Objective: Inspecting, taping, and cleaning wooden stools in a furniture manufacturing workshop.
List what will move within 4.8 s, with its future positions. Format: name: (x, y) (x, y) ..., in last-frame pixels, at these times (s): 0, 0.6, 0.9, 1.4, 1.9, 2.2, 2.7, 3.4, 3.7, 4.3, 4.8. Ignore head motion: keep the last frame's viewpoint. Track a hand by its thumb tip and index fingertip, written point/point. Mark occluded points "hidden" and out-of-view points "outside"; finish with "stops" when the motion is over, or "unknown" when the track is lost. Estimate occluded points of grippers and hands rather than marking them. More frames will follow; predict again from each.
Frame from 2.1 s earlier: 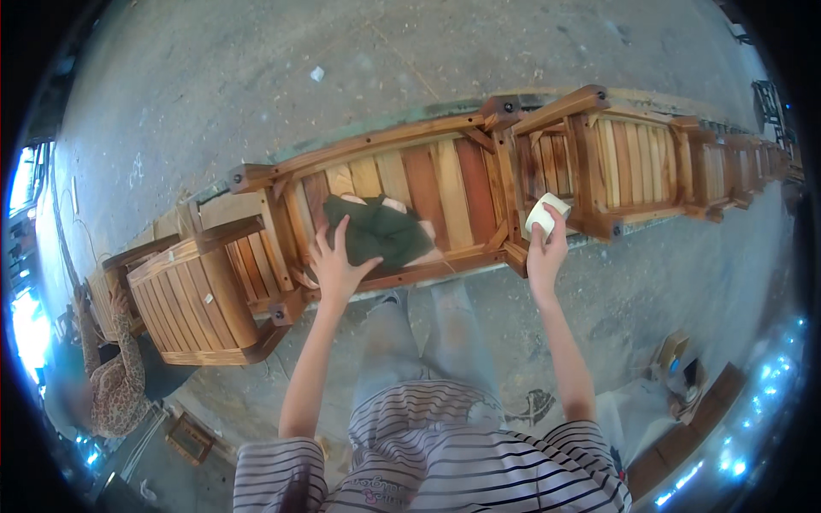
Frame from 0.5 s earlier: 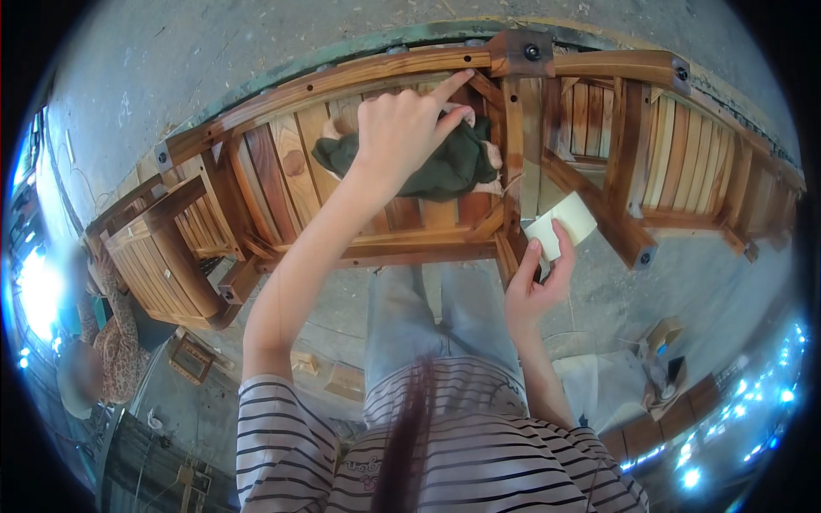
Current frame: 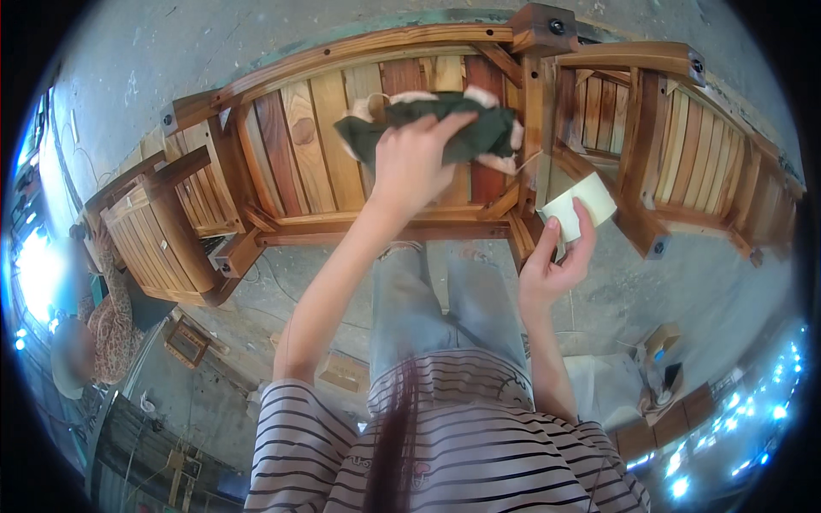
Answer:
dark green cloth: (436, 128) (434, 95) (268, 123) (256, 117) (385, 136) (299, 168) (342, 210) (444, 223) (312, 185) (310, 166) (310, 166)
roll of masking tape: (579, 208) (589, 208) (598, 215) (613, 219) (615, 222) (611, 221) (594, 226) (587, 219) (588, 220) (566, 272) (480, 290)
left hand: (448, 157)/(471, 112) (441, 112)/(440, 86) (286, 142)/(247, 128) (249, 152)/(224, 123) (404, 169)/(397, 150) (322, 212)/(323, 201) (366, 223)/(375, 200) (503, 265)/(506, 230) (350, 222)/(363, 196) (469, 235)/(458, 215) (463, 227)/(463, 218)
right hand: (553, 221)/(576, 202) (570, 216)/(589, 196) (583, 217)/(603, 199) (602, 217)/(624, 204) (607, 219)/(627, 204) (608, 221)/(629, 207) (589, 224)/(612, 213) (575, 223)/(600, 209) (573, 225)/(598, 211) (570, 277)/(589, 264) (481, 297)/(480, 272)

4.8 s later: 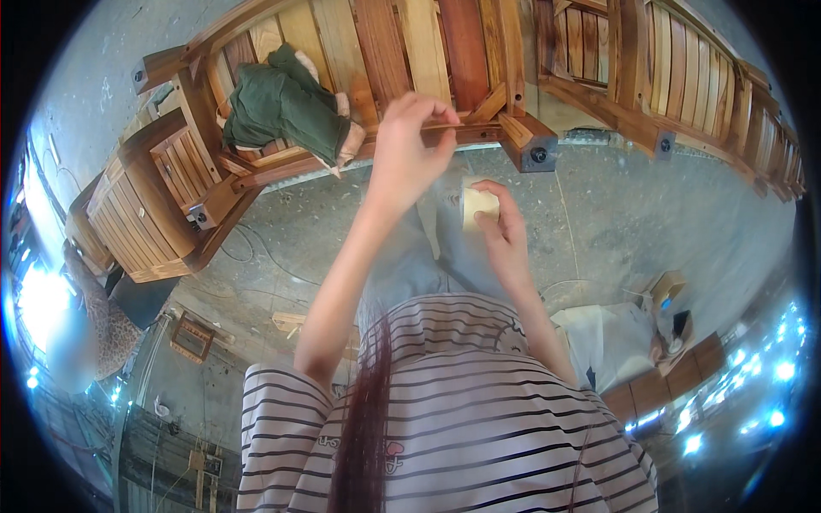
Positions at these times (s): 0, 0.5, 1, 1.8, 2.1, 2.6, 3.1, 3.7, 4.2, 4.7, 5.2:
roll of masking tape: (480, 209) (477, 211) (475, 225) (477, 229) (483, 231) (494, 229) (498, 224) (500, 229) (505, 230) (502, 232) (495, 226)
small piece of masking tape: hidden hidden hidden hidden hidden hidden hidden (414, 39) outside outside outside
left hand: (452, 133)/(450, 123) (462, 207)/(461, 195) (461, 224)/(458, 219) (460, 216)/(463, 214) (468, 215)/(469, 212) (481, 214)/(479, 211) (471, 203)/(467, 202) (425, 54)/(417, 45) outside outside outside
right hand: (482, 218)/(477, 189) (474, 218)/(477, 183) (469, 222)/(469, 203) (468, 222)/(471, 223) (478, 219)/(478, 221) (487, 220)/(487, 222) (488, 222)/(490, 223) (497, 222)/(498, 222) (501, 224)/(500, 226) (498, 224)/(498, 226) (491, 223)/(488, 220)

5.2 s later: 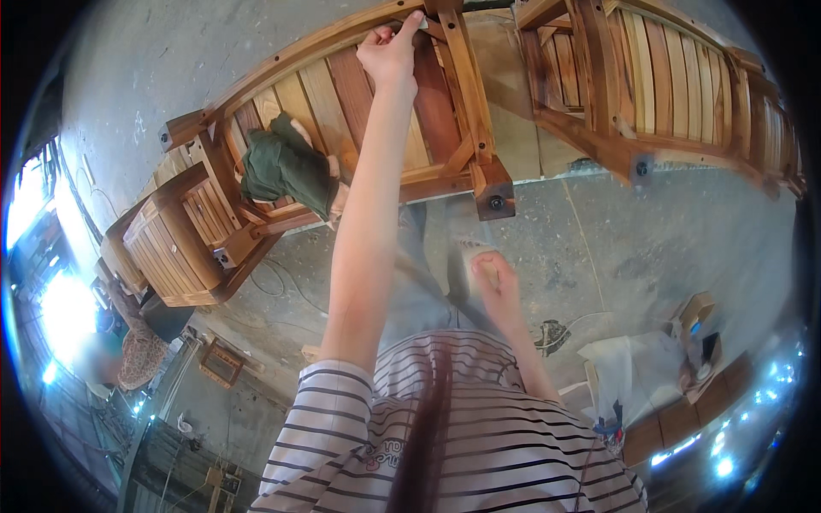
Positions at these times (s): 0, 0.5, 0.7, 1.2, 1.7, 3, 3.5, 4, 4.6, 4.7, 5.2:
roll of masking tape: (482, 269) (472, 265) (470, 266) (470, 273) (476, 286) (485, 306) (483, 276) (438, 266) (328, 244) (316, 237) (290, 237)
left hand: (419, 16)/(392, 39) (444, 219)/(435, 204) (462, 276)/(467, 245) (458, 276)/(458, 271) (460, 289)/(457, 284) (376, 225)/(373, 219) (443, 257)/(440, 243) (404, 272)/(403, 263) (360, 283)/(357, 269) (343, 279)/(337, 266) (277, 273)/(262, 262)
right hand: (478, 267)/(475, 264) (475, 270)/(481, 230) (474, 275)/(479, 233) (465, 293)/(471, 250) (468, 287)/(468, 272) (478, 297)/(477, 298) (477, 275)/(478, 261) (434, 276)/(434, 253) (330, 273)/(337, 202) (322, 270)/(321, 202) (297, 265)/(287, 220)

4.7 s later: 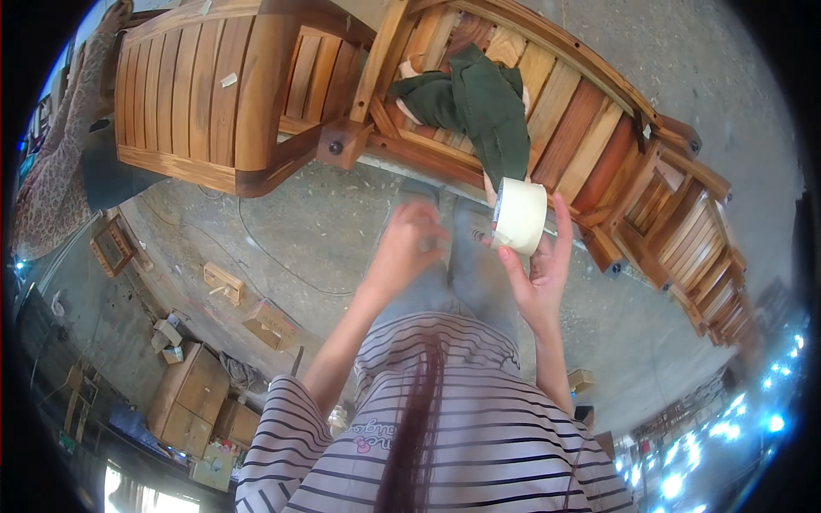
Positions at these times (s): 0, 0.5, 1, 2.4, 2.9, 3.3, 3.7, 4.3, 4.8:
roll of masking tape: (518, 215) (484, 193) (465, 189) (515, 253) (505, 276) (525, 287) (539, 295) (554, 303) (559, 294)
small piece of masking tape: hidden hidden hidden (429, 116) (573, 223) (579, 234) (579, 228) stops
left hand: (445, 247)/(445, 232) (442, 219)/(433, 196) (440, 213)/(447, 198) (433, 133)/(437, 132) (565, 223)/(564, 216) (572, 236)/(573, 231) (571, 230)/(572, 224) (578, 220)/(582, 206) (568, 226)/(563, 217)
right hand: (504, 248)/(550, 194) (471, 225)/(494, 175) (456, 220)/(467, 176) (504, 260)/(508, 263) (493, 288)/(495, 287) (514, 298)/(517, 298) (530, 305)/(532, 305) (545, 309)/(547, 310) (551, 304)/(553, 303)

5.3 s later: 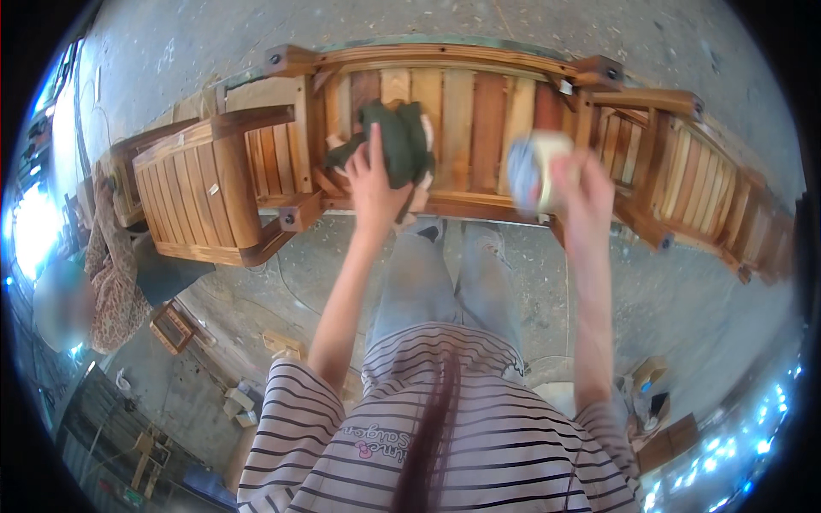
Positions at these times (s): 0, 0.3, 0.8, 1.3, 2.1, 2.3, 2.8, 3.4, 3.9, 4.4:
dark green cloth: (391, 144) (358, 161) (237, 119) (317, 140) (331, 132) (330, 132) (399, 17) (558, 251) (697, 226) (697, 226)
roll of masking tape: (540, 172) (463, 22) (456, 108) (508, 125) (566, 150) (563, 156) (597, 159) (704, 239) (744, 441) hidden
slatted wooden stool: (443, 135) (465, 132) (439, 171) (439, 214) (453, 135) (454, 131) stops
left hand: (410, 180)/(380, 128) (333, 171)/(319, 130) (217, 132)/(212, 117) (314, 156)/(323, 157) (332, 141)/(331, 134) (332, 134)/(327, 130) (413, 28)/(391, 12) (565, 251)/(575, 232) unknown
right hand: (549, 165)/(548, 159) (455, 14)/(459, 12) (446, 109)/(456, 107) (600, 167)/(607, 176) (592, 132)/(584, 140) (590, 132)/(579, 142) (598, 153)/(602, 151) (698, 257)/(709, 243) (729, 445)/(746, 451) unknown

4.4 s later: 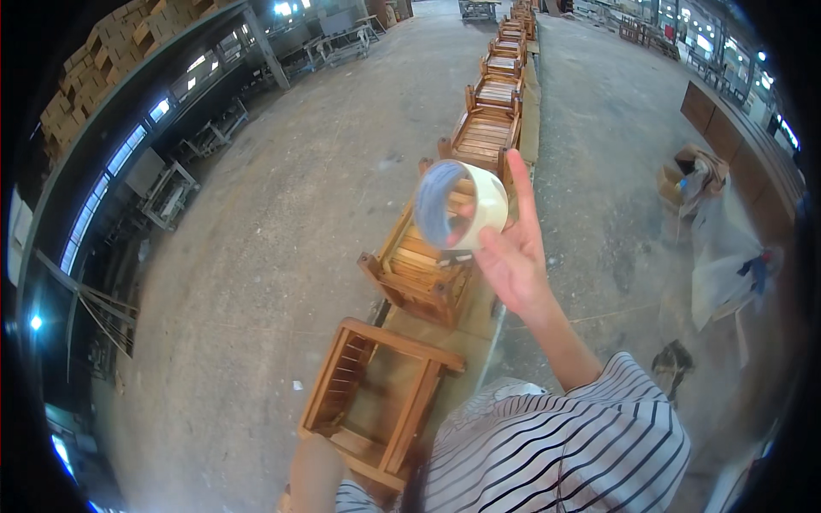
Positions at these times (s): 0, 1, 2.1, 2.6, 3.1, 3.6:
roll of masking tape: (460, 206) (313, 360) (406, 399) (438, 414) (452, 412) (460, 414)
right hand: (486, 234)/(505, 155) (347, 392)/(334, 275) (413, 409)/(390, 393) (439, 417)/(439, 417) (448, 418)/(454, 417) (457, 420)/(461, 420)

